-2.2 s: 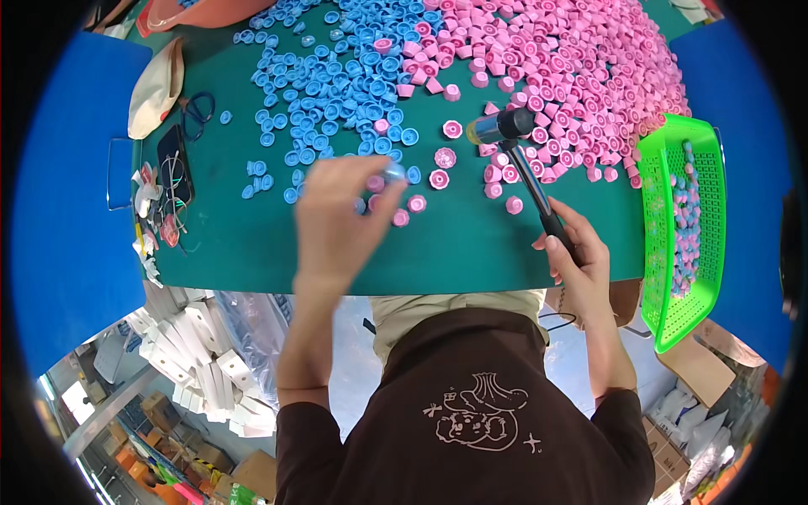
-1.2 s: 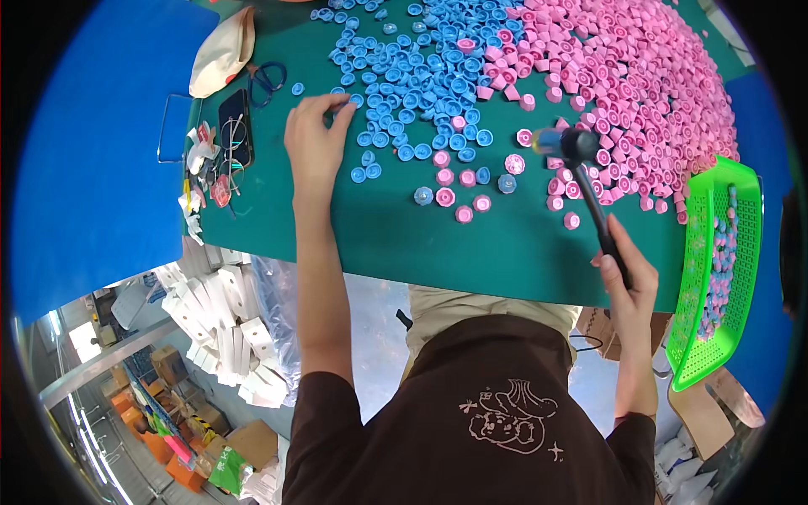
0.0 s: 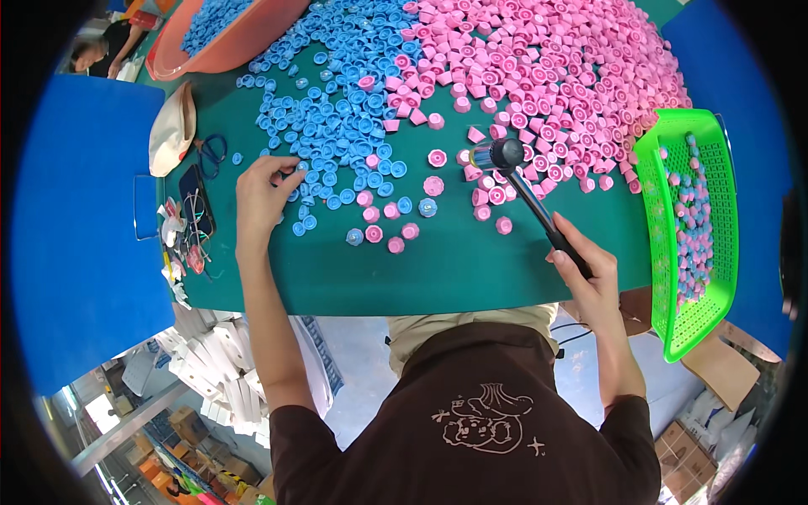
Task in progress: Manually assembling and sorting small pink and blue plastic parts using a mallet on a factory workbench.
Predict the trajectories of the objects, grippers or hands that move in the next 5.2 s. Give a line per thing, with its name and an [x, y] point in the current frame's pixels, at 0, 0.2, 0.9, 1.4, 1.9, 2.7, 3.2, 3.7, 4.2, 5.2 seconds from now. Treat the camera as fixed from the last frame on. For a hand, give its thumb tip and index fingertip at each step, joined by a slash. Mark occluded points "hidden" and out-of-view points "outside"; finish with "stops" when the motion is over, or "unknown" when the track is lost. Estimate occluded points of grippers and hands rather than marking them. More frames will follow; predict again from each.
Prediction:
black-handled mallet: [532, 202] [535, 202] [523, 195] [487, 184] [550, 162] [545, 195] [534, 188] [565, 184] [576, 196] [565, 205]
blue plastic cap: hidden hidden hidden hidden hidden [482, 159] [483, 160] [483, 160] [483, 160] [489, 144]
left hand: [299, 173]/[293, 161] [306, 169]/[296, 158] [433, 165]/[431, 149] [386, 159]/[379, 138] [308, 86]/[295, 80] [483, 175]/[483, 150] [306, 75]/[299, 73] [332, 77]/[320, 71] [324, 77]/[314, 66] [501, 184]/[499, 167]
right hand: [553, 256]/[554, 218] [554, 256]/[555, 218] [548, 252]/[550, 213] [534, 235]/[529, 190] [570, 225]/[572, 184] [565, 250]/[567, 213] [561, 242]/[559, 203] [577, 242]/[583, 204] [584, 251]/[592, 214] [576, 259]/[583, 221]

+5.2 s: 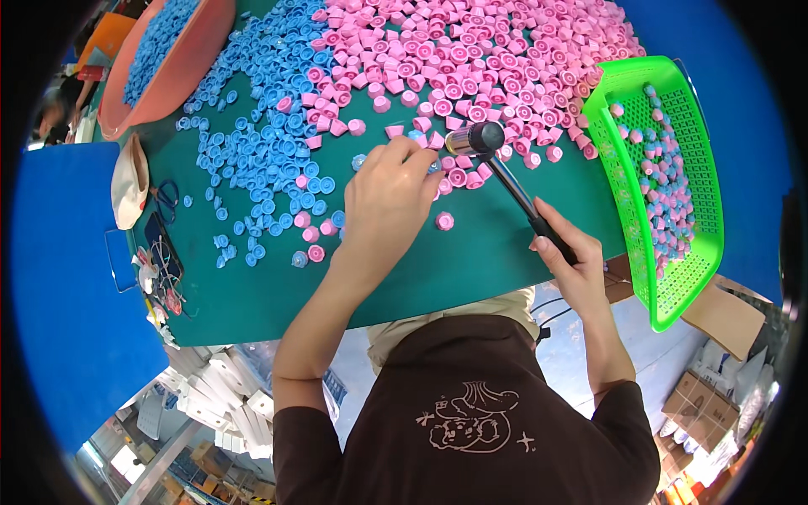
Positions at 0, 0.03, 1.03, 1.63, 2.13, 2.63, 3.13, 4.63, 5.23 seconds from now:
black-handled mallet: [513, 186] [514, 185] [520, 169] [534, 179] [529, 179] [506, 170] [539, 155] [516, 198] [504, 214]
blue plastic cap: hidden hidden hidden [297, 67] [456, 137] stops
left hand: [438, 177]/[431, 160] [439, 177]/[431, 160] [253, 80]/[247, 78] [308, 82]/[295, 74] [455, 150]/[443, 128] [402, 135]/[389, 114] [296, 150]/[286, 137] [421, 203]/[413, 183] [437, 203]/[427, 184]
right hand: [534, 241]/[535, 199] [534, 241]/[536, 200] [540, 231]/[541, 190] [550, 236]/[552, 200] [547, 235]/[551, 196] [547, 225]/[542, 184] [551, 215]/[554, 176] [540, 250]/[540, 212] [531, 263]/[528, 224]

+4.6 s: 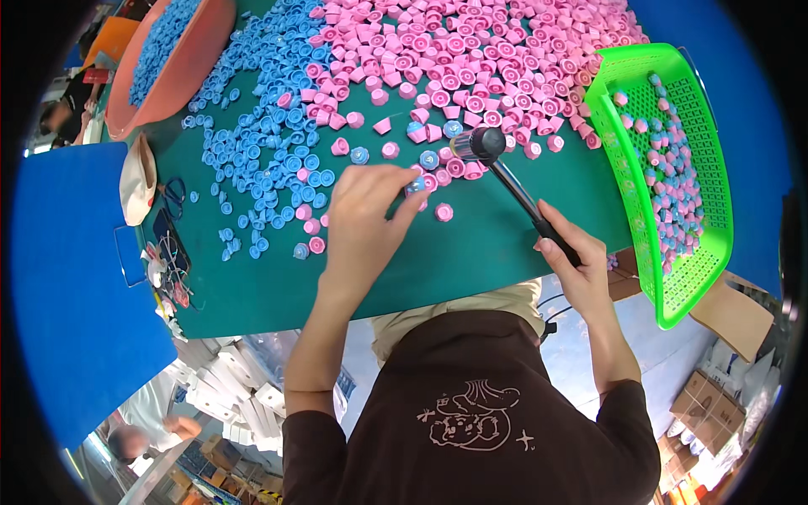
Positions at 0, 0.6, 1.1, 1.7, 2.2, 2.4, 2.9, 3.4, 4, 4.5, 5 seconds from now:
black-handled mallet: [515, 189] [503, 205] [500, 206] [519, 175] [508, 186] [513, 188] [492, 202] [491, 202] [490, 202] [468, 215] [440, 221]
blue plastic cap: hidden hidden hidden hidden [269, 171] [331, 177] [379, 183] [370, 179] [385, 197] [392, 199] hidden
left hand: [419, 195]/[410, 176] [436, 195]/[425, 176] [438, 198]/[422, 176] [250, 180]/[244, 177] [275, 178]/[264, 169] [337, 188]/[325, 168] [381, 195]/[376, 179] [376, 189]/[369, 173] [387, 208]/[381, 190] [395, 210]/[390, 193] [287, 200]/[275, 189]
right hand: [540, 242]/[540, 204] [531, 255]/[528, 216] [531, 256]/[527, 216] [540, 237]/[539, 194] [533, 243]/[532, 203] [536, 246]/[535, 206] [520, 253]/[518, 214] unknown

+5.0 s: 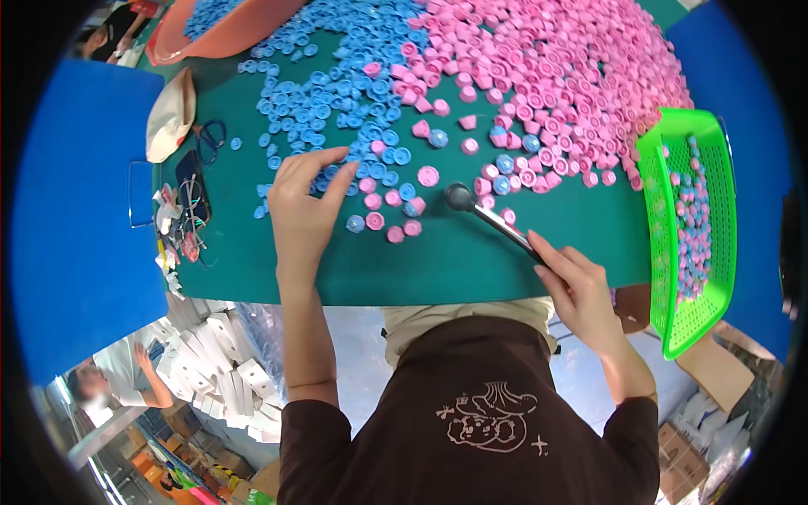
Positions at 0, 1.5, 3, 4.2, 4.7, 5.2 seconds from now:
black-handled mallet: [497, 223] [579, 204] [577, 217] [584, 200] [594, 206] [596, 207]
blue plastic cap: hidden hidden hidden hidden [405, 87] [536, 153]
left hand: [351, 167]/[342, 152] [494, 168]/[495, 154] [514, 187]/[510, 168] [331, 83]/[321, 69] [412, 98]/[399, 75] [536, 168]/[534, 146]
right hand: [542, 274]/[534, 237] [587, 258]/[595, 223] [587, 268]/[596, 234] [592, 256]/[600, 221] [598, 258]/[605, 225] [599, 259]/[608, 226]

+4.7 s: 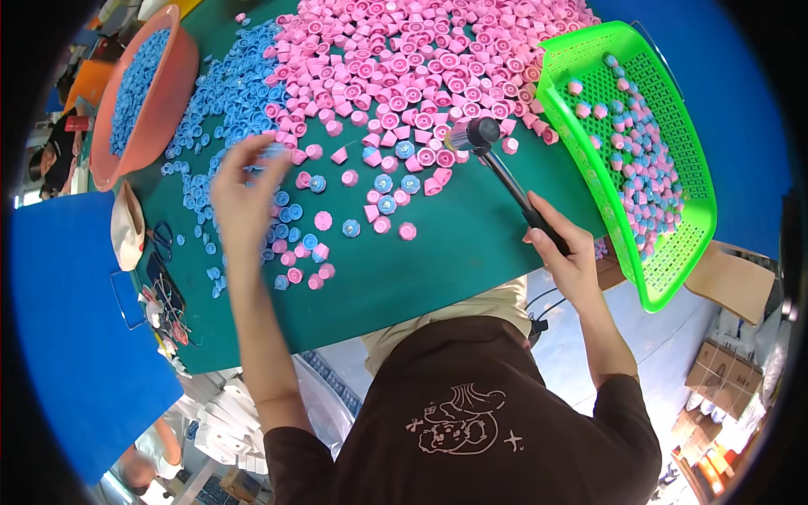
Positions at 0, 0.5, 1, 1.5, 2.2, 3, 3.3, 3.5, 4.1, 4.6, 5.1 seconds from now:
black-handled mallet: [509, 182] [509, 182] [491, 179] [532, 136] [501, 163] [534, 176] [533, 183] [541, 186] [546, 159] [527, 166] [520, 178]
blue plastic cap: [274, 150] [423, 154] stops
blue plastic cap: hidden hidden hidden hidden [290, 180] [480, 158] stops
blue plastic cap: hidden hidden hidden hidden hidden hidden hidden hidden hidden [286, 186] [275, 174]
left hand: [287, 156]/[270, 138] [432, 167]/[420, 147] [419, 170]/[406, 142] [253, 167]/[249, 163] [293, 183]/[280, 179] [478, 169]/[475, 151] [479, 169]/[474, 151] [475, 171]/[468, 148] [296, 199]/[289, 189] [284, 182]/[278, 179] [282, 183]/[267, 172]
right hand: [529, 235]/[529, 197] [530, 236]/[531, 197] [527, 234]/[521, 192] [546, 197]/[544, 159] [525, 219]/[523, 176] [550, 230]/[553, 193] [550, 235]/[554, 196] [556, 245]/[562, 204] [560, 220]/[562, 181] [545, 225]/[546, 185] [547, 229]/[545, 188]

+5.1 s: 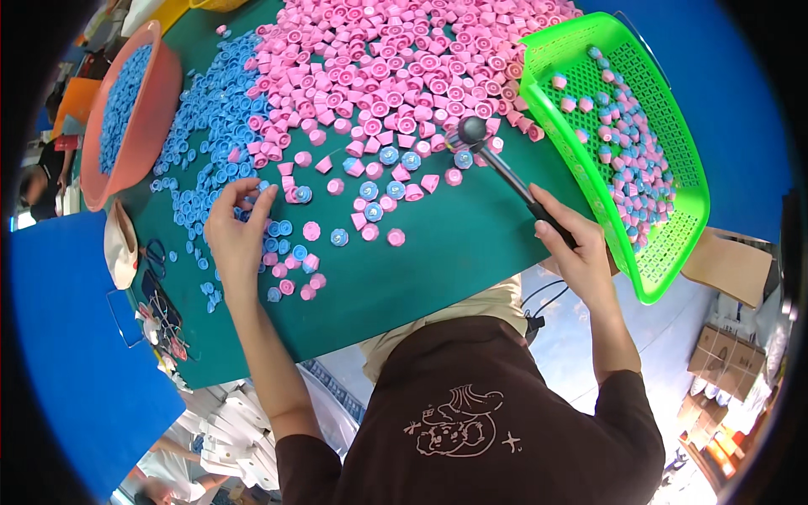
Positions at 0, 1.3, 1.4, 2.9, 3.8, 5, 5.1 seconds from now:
black-handled mallet: [509, 177] [486, 155] [486, 157] [491, 147] [474, 156] [494, 234] [495, 227]
blue plastic cap: [264, 186] hidden hidden [438, 134] stops
blue plastic cap: hidden hidden hidden [246, 193] [373, 123] stops
left hand: [272, 194]/[256, 184] [361, 133]/[347, 110] [336, 133]/[320, 115] [262, 195]/[248, 186] [376, 135]/[374, 99] [317, 202]/[308, 186] [320, 211]/[309, 193]
right hand: [538, 227]/[535, 186] [527, 210]/[518, 171] [528, 208]/[519, 170] [521, 202]/[518, 163] [508, 207]/[503, 167] [546, 248]/[539, 222] [548, 239]/[542, 215]

